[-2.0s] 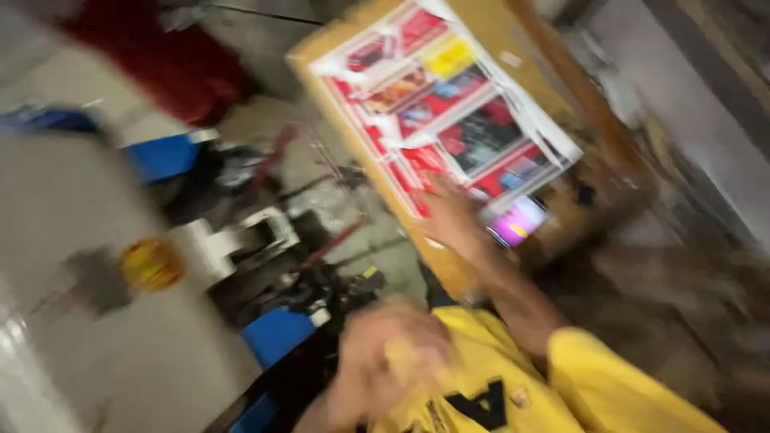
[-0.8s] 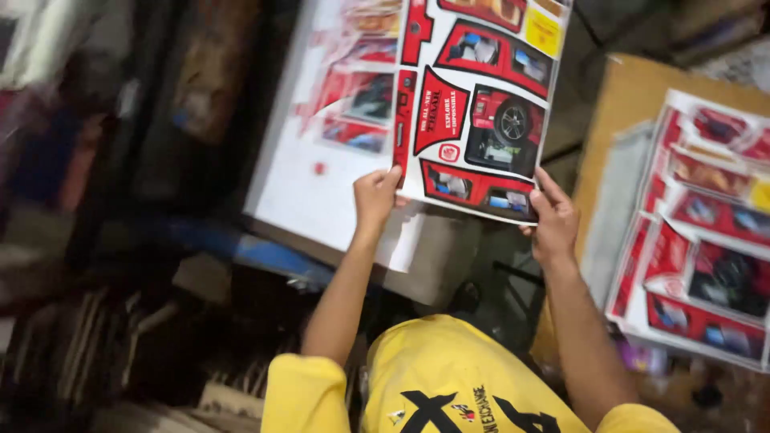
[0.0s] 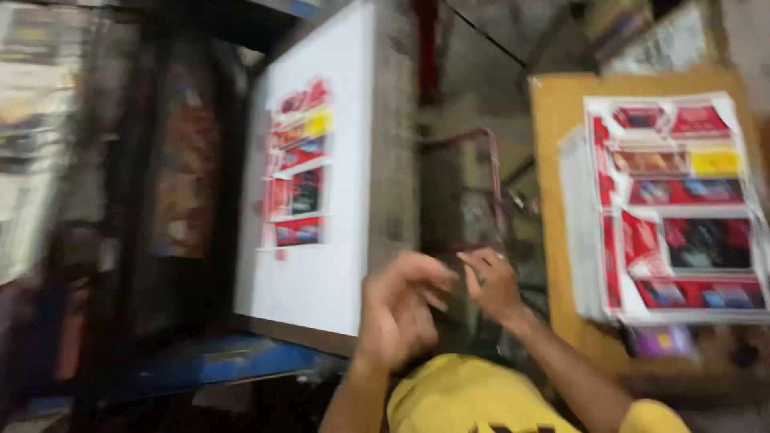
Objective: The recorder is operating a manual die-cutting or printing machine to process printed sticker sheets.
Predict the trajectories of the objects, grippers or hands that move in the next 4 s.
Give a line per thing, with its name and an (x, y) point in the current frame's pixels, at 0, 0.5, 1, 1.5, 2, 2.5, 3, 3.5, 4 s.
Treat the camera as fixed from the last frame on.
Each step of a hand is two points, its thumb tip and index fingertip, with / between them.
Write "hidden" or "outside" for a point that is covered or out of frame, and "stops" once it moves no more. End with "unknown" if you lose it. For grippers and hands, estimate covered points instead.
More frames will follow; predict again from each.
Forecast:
red car sticker sheet: (680, 204) (684, 216) (682, 209) (555, 199) (386, 167) (317, 163) stops
red car sticker sheet: hidden hidden hidden (679, 218) (679, 218) (679, 218) (684, 209) (712, 206) (488, 175)
left hand: (409, 266)/(410, 246) (656, 315)/(646, 318) (651, 294)/(649, 297) (535, 260)/(534, 259) (327, 224)/(326, 233) (335, 264)/(337, 269) (611, 316)/(609, 321) (674, 286)/(676, 282) (499, 247)/(498, 236)
right hand: (472, 271)/(465, 257) (659, 359)/(659, 358) outside (633, 278)/(614, 260) (418, 228)/(428, 196) (525, 247)/(524, 227) (630, 280)/(641, 254) (707, 286)/(736, 261) (594, 259)/(568, 245)

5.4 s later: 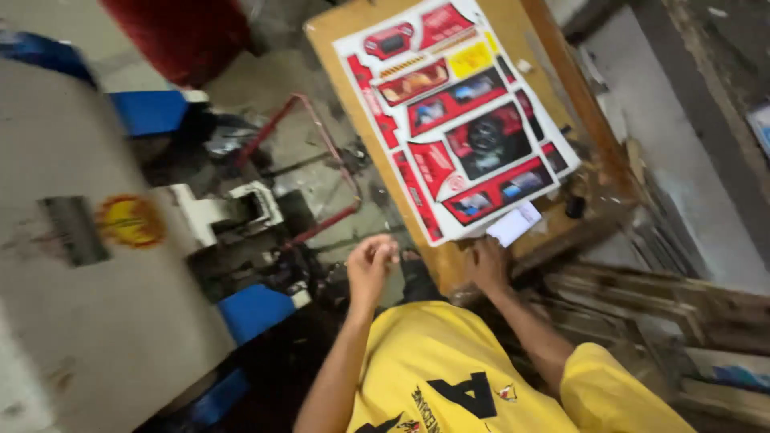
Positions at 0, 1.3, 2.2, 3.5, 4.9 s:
red car sticker sheet: (455, 118) (171, 143) hidden hidden outside
red car sticker sheet: hidden (458, 113) (458, 113) (309, 145) hidden
left hand: (385, 245)/(391, 247) (182, 253)/(199, 255) (186, 336)/(202, 336) (270, 251)/(265, 230) (415, 250)/(414, 244)
right hand: (466, 255)/(469, 245) (281, 201)/(281, 163) (393, 205)/(406, 158) (398, 193)/(381, 173) (462, 214)/(461, 196)

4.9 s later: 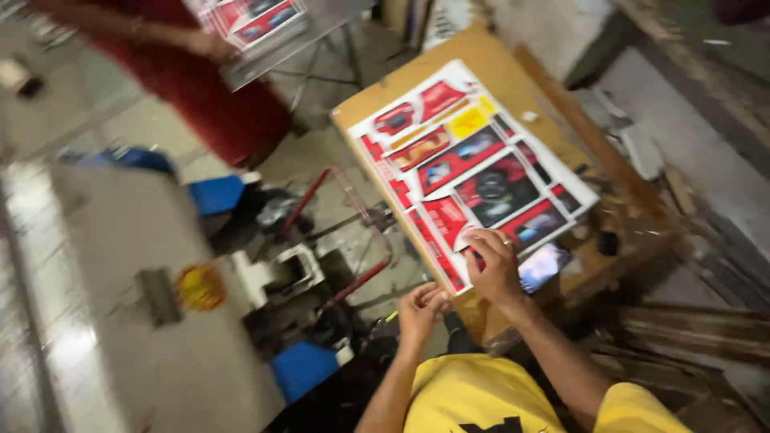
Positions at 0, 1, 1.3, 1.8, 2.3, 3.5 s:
red car sticker sheet: (463, 174) (346, 225) (190, 259) (167, 310) hidden hidden
red car sticker sheet: hidden (442, 154) (442, 154) (442, 154) (442, 154) (441, 170)
left hand: (438, 294)/(436, 288) (332, 294)/(328, 274) (217, 339)/(235, 343) (189, 367)/(190, 378) outside/(217, 428) (373, 262)/(372, 242)
right hand: (473, 255)/(468, 239) (439, 223)/(426, 223) (297, 271)/(286, 254) (258, 324)/(243, 309) (402, 307)/(391, 299) (500, 214)/(508, 193)

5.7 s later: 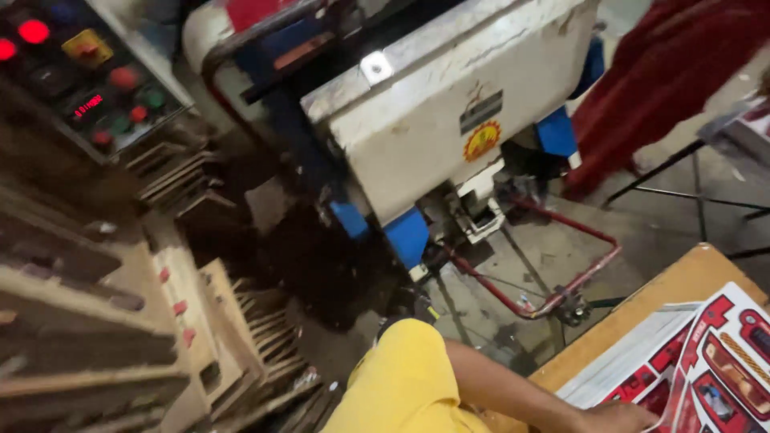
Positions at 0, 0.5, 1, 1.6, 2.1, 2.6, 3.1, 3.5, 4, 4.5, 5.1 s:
red car sticker sheet: (722, 367) (608, 172) (495, 144) hidden hidden hidden outside stops
red car sticker sheet: hidden (710, 399) (710, 399) (710, 399) (696, 412) (688, 366) (551, 151) (497, 151) hidden hidden hidden
red car sticker sheet: hidden hidden hidden hidden hidden (712, 402) (712, 402) (712, 402) (712, 402) (712, 402) (634, 317)
left hand: outside (491, 187)/(488, 194) (425, 147)/(413, 151) (490, 285)/(493, 283) (588, 416)/(582, 429) (599, 338)/(612, 337) (444, 147)/(439, 158) (415, 137)/(406, 142) (480, 244)/(483, 250) (578, 412)/(576, 425) (560, 294)/(579, 297)

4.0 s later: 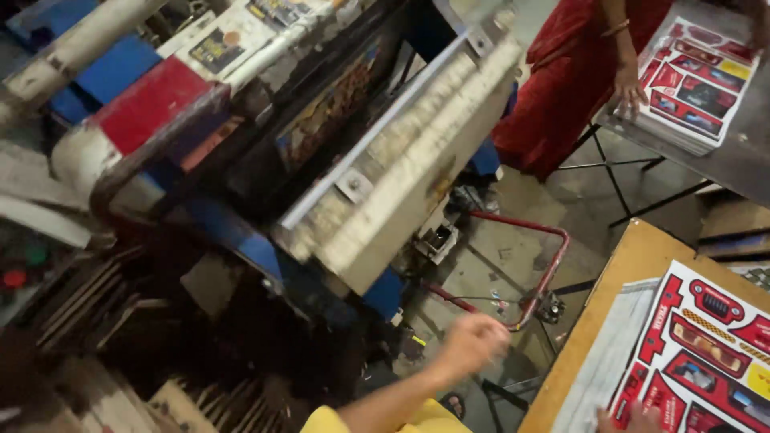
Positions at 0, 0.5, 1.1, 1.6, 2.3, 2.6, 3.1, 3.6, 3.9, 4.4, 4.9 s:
red car sticker sheet: (698, 361) (698, 361) (626, 330) (476, 185) (686, 105) stops
red car sticker sheet: hidden hidden (711, 397) (711, 397) (711, 397) (711, 397) (701, 401) (632, 315) (508, 197) (449, 187) hidden
left hand: (490, 323)/(495, 329) outside (590, 361)/(607, 357) (392, 194)/(391, 200) (421, 257)/(427, 261) (577, 423)/(576, 425) outside (607, 373)/(612, 373) (429, 227)/(434, 240) (373, 205)/(368, 213) (461, 304)/(465, 309)
right hand: (602, 414)/(609, 400) (635, 428)/(642, 428) outside/(642, 425) (476, 230)/(491, 217) (611, 377)/(644, 368) (617, 420)/(651, 400) outside (644, 426)/(622, 418) (541, 278)/(545, 258) (465, 234)/(473, 221) (624, 403)/(670, 392)

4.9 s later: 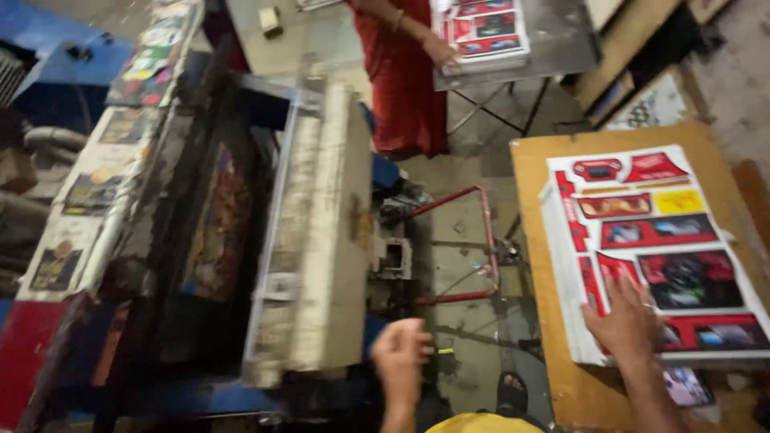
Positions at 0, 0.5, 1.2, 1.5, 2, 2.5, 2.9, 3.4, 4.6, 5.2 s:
red car sticker sheet: (656, 247) (656, 247) (528, 222) (393, 196) (356, 218) hidden hidden hidden (479, 33) (479, 33)
red car sticker sheet: hidden hidden (644, 244) (644, 244) (644, 244) (644, 244) (644, 244) (627, 243) (302, 223) hidden
left hand: (400, 323)/(408, 323) (607, 343)/(614, 343) (487, 293)/(498, 286) (326, 275)/(337, 277) (301, 282)/(298, 296) (399, 325)/(407, 326) (603, 351)/(612, 354) (587, 307)/(589, 311) (291, 284)/(284, 285) (578, 360)/(580, 359)
right hand: (583, 300)/(604, 267) (600, 316)/(602, 300) (576, 296)/(568, 307) (423, 252)/(422, 232) (378, 263)/(373, 244) (579, 316)/(602, 282) (596, 318)/(601, 296) (703, 333)/(707, 326) (433, 259)/(424, 246) (583, 308)/(589, 277)

